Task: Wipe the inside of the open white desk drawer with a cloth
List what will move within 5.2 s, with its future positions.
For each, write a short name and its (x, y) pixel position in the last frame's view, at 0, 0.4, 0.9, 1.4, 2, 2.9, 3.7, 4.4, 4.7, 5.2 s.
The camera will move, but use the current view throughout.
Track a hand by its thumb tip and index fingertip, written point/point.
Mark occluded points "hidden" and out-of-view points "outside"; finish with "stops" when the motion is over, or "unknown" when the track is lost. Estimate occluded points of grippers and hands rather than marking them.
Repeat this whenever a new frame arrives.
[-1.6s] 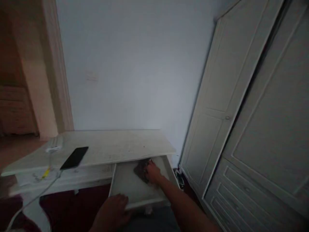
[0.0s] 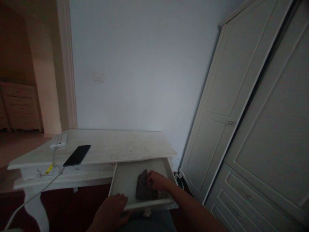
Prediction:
gray and beige patterned cloth: (144, 186) (138, 172) (133, 190) (141, 172) (133, 190) (124, 190) (143, 191) (158, 172) (158, 188) (122, 182)
left hand: (126, 213)/(127, 205) (127, 212)/(126, 205) (127, 213)/(127, 206) (126, 213)/(127, 205) (127, 214)/(127, 206) (126, 213)/(129, 201) (144, 201)/(149, 181) (160, 168)/(157, 162) (159, 193)/(160, 186) (113, 190)/(122, 180)
right hand: (150, 188)/(146, 186) (139, 174)/(139, 169) (142, 200)/(136, 196) (143, 173)/(141, 167) (144, 200)/(135, 196) (132, 202)/(127, 200) (147, 200)/(140, 195) (159, 214)/(159, 206) (162, 214)/(160, 206) (160, 212)/(159, 203)

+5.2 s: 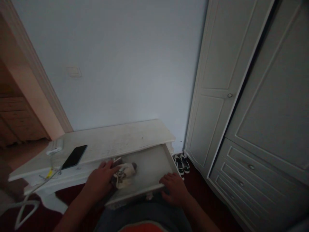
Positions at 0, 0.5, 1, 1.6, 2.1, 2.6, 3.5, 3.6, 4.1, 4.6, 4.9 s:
gray and beige patterned cloth: (122, 174) (132, 191) (145, 213) (153, 197) (155, 194) (145, 197) (144, 187) (118, 169) (115, 165) (107, 196) (129, 203)
right hand: (162, 194)/(161, 186) (161, 195)/(161, 186) (159, 190)/(162, 186) (171, 189)/(169, 178) (170, 187)/(169, 178) (170, 189)/(169, 179) (169, 190)/(169, 179) stops

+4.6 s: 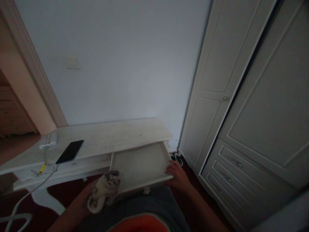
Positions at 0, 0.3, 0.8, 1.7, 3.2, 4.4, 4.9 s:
gray and beige patterned cloth: (105, 189) (126, 196) (168, 184) (129, 192) (165, 159) (164, 172) (162, 168)
white desk drawer: (141, 168) (141, 166) (140, 169) (140, 162) (138, 163) (140, 159) (140, 159)
left hand: (112, 200)/(114, 182) (114, 198)/(125, 185) (162, 187)/(164, 177) (115, 187)/(129, 178) (168, 159)/(166, 152) (138, 174)/(136, 171) (138, 174)/(135, 171)
right hand: (165, 185)/(165, 175) (165, 185)/(166, 174) (166, 178)/(164, 175) (162, 176)/(166, 170) (181, 159)/(174, 150) (159, 176)/(160, 167) (162, 170)/(166, 164)

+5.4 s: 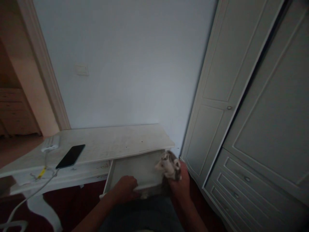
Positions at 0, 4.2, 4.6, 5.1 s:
gray and beige patterned cloth: (169, 168) (146, 181) (144, 167) (151, 174)
left hand: (139, 192)/(134, 189) (142, 204)/(143, 197) (141, 204)/(143, 198) (144, 200)/(144, 195)
right hand: (167, 171)/(171, 160) (148, 182)/(144, 172) (141, 168)/(141, 159) (148, 179)/(145, 173)

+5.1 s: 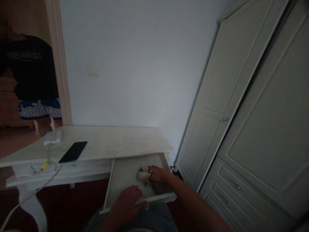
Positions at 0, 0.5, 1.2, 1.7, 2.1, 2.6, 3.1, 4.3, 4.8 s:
gray and beige patterned cloth: (149, 178) (132, 175) (133, 180) (143, 177) (128, 169) (148, 173) (135, 167) (129, 167) (133, 184)
right hand: (146, 182)/(143, 176) (134, 173)/(130, 169) (152, 189)/(151, 187) (149, 194)/(150, 194) (150, 194)/(152, 195) stops

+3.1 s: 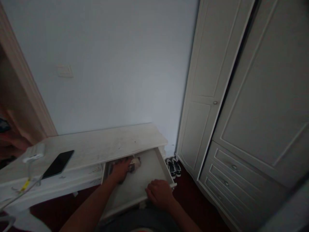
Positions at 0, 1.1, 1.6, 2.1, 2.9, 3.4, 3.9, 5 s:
gray and beige patterned cloth: (129, 166) (123, 168) (130, 184) (128, 183) (129, 183) (130, 183) (126, 174) (133, 187)
left hand: (127, 168)/(132, 160) (121, 172)/(124, 159) (124, 193)/(129, 181) (136, 182)/(136, 175) (131, 184)/(131, 177) (125, 190)/(131, 177) (129, 176)/(128, 168) (127, 178)/(126, 179)
right hand: (146, 190)/(150, 192) (146, 189)/(150, 193) (146, 189)/(150, 192) (146, 189)/(149, 192) (146, 189)/(150, 192) (146, 189)/(150, 192) (146, 189)/(149, 192) (144, 173)/(145, 171)

